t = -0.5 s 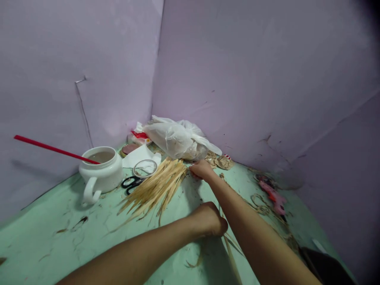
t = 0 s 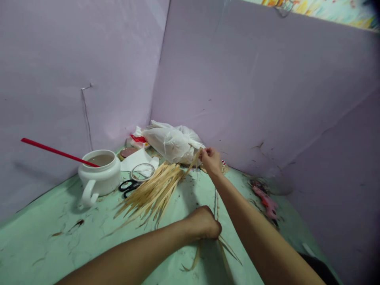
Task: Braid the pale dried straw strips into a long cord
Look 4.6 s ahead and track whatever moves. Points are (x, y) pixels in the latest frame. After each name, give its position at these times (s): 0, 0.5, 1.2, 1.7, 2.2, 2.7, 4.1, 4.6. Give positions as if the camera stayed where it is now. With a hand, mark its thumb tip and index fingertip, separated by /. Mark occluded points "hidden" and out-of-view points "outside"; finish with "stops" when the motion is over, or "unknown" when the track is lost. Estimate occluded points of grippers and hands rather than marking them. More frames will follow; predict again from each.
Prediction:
pale dried straw strip: (188, 172) (251, 214) (256, 276) (256, 273) outside (206, 258) hidden hidden
right hand: (200, 152)/(198, 155) (234, 174)/(234, 177) (228, 230)/(223, 231) (231, 234)/(227, 234) (225, 237)/(223, 229) (221, 232)/(225, 224) (224, 236)/(222, 234) (225, 231)/(227, 240)

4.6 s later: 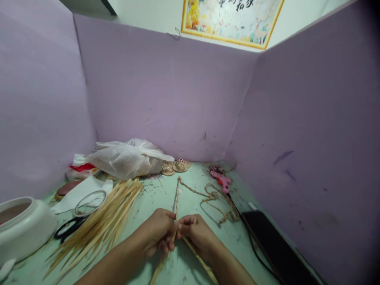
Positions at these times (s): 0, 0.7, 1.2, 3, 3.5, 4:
left hand: (176, 224)/(178, 220) (174, 235)/(171, 239) (178, 238)/(178, 242) (182, 256)/(183, 256) (181, 232)/(183, 234) (176, 239)/(176, 243)
right hand: (175, 229)/(178, 236) (184, 235)/(179, 237) (188, 235)/(186, 239) (179, 232)/(180, 234) (178, 229)/(181, 236) (190, 239)/(185, 243)

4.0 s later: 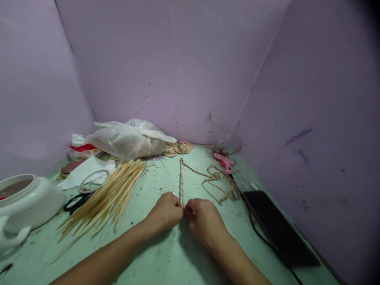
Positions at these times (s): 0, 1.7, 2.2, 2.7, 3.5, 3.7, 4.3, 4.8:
left hand: (178, 213)/(177, 217) (183, 221)/(181, 227) (184, 209)/(182, 218) (187, 206)/(184, 215) (177, 214)/(176, 219) (177, 215)/(177, 220) (178, 212)/(175, 216) (169, 216)/(168, 221)
right hand: (192, 213)/(187, 216) (180, 211)/(180, 214) (180, 209)/(183, 217) (182, 206)/(186, 214) (188, 213)/(185, 217) (185, 228)/(181, 223) (186, 202)/(183, 203) (180, 214)/(182, 218)

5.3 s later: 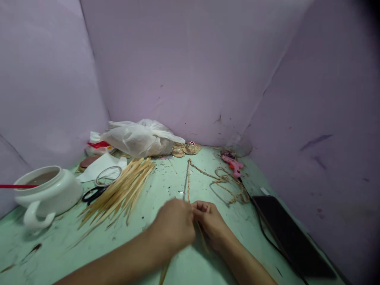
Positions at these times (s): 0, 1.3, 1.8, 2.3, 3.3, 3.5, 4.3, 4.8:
left hand: (191, 221)/(194, 222) (190, 215)/(190, 219) (184, 217)/(180, 222) (196, 230)/(195, 234) (190, 222)/(187, 222) (189, 224)/(190, 226) (172, 216)/(170, 224) (143, 179)/(142, 179)
right hand: (188, 211)/(190, 215) (196, 206)/(194, 212) (190, 215)/(191, 219) (188, 212)/(190, 215) (195, 246)/(191, 239) (191, 250)/(190, 247) (188, 218)/(190, 223) (186, 216)/(191, 223)

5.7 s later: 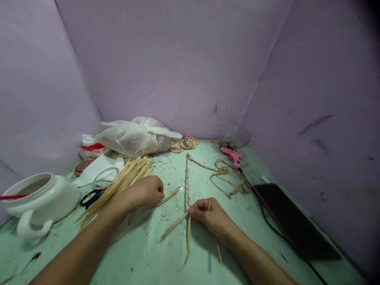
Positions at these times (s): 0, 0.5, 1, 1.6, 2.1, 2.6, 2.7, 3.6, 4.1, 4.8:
pale dried straw strip: (147, 213) (148, 213) (163, 227) (160, 228) (160, 229) (155, 246) (155, 248) (201, 244) (234, 262) (234, 266)
left hand: (161, 198)/(161, 201) (172, 196)/(170, 200) (172, 215)/(174, 220) (173, 216)/(175, 220) (181, 207)/(178, 215) (191, 213)/(181, 221) (191, 214)/(183, 220) (203, 208)/(194, 213) (199, 214)/(191, 216) (191, 213)/(189, 219)

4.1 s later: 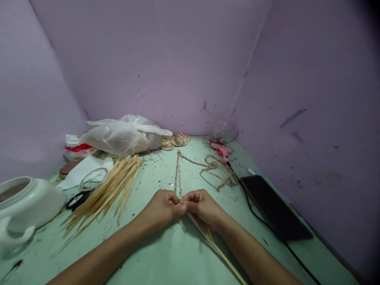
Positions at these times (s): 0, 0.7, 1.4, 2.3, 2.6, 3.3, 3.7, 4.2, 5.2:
left hand: (187, 208)/(179, 210) (179, 208)/(177, 214) (179, 210)/(177, 214) (184, 245)/(188, 240) (173, 201)/(177, 202) (175, 213)/(172, 217) (173, 217)/(174, 221) (172, 214)/(175, 218) (178, 210)/(177, 219)
right hand: (180, 206)/(182, 208) (183, 208)/(183, 215) (185, 200)/(185, 208) (174, 208)/(174, 212) (174, 205)/(178, 214) (185, 212)/(180, 218) (181, 220)/(178, 232) (174, 264)/(151, 217) (178, 210)/(180, 215)

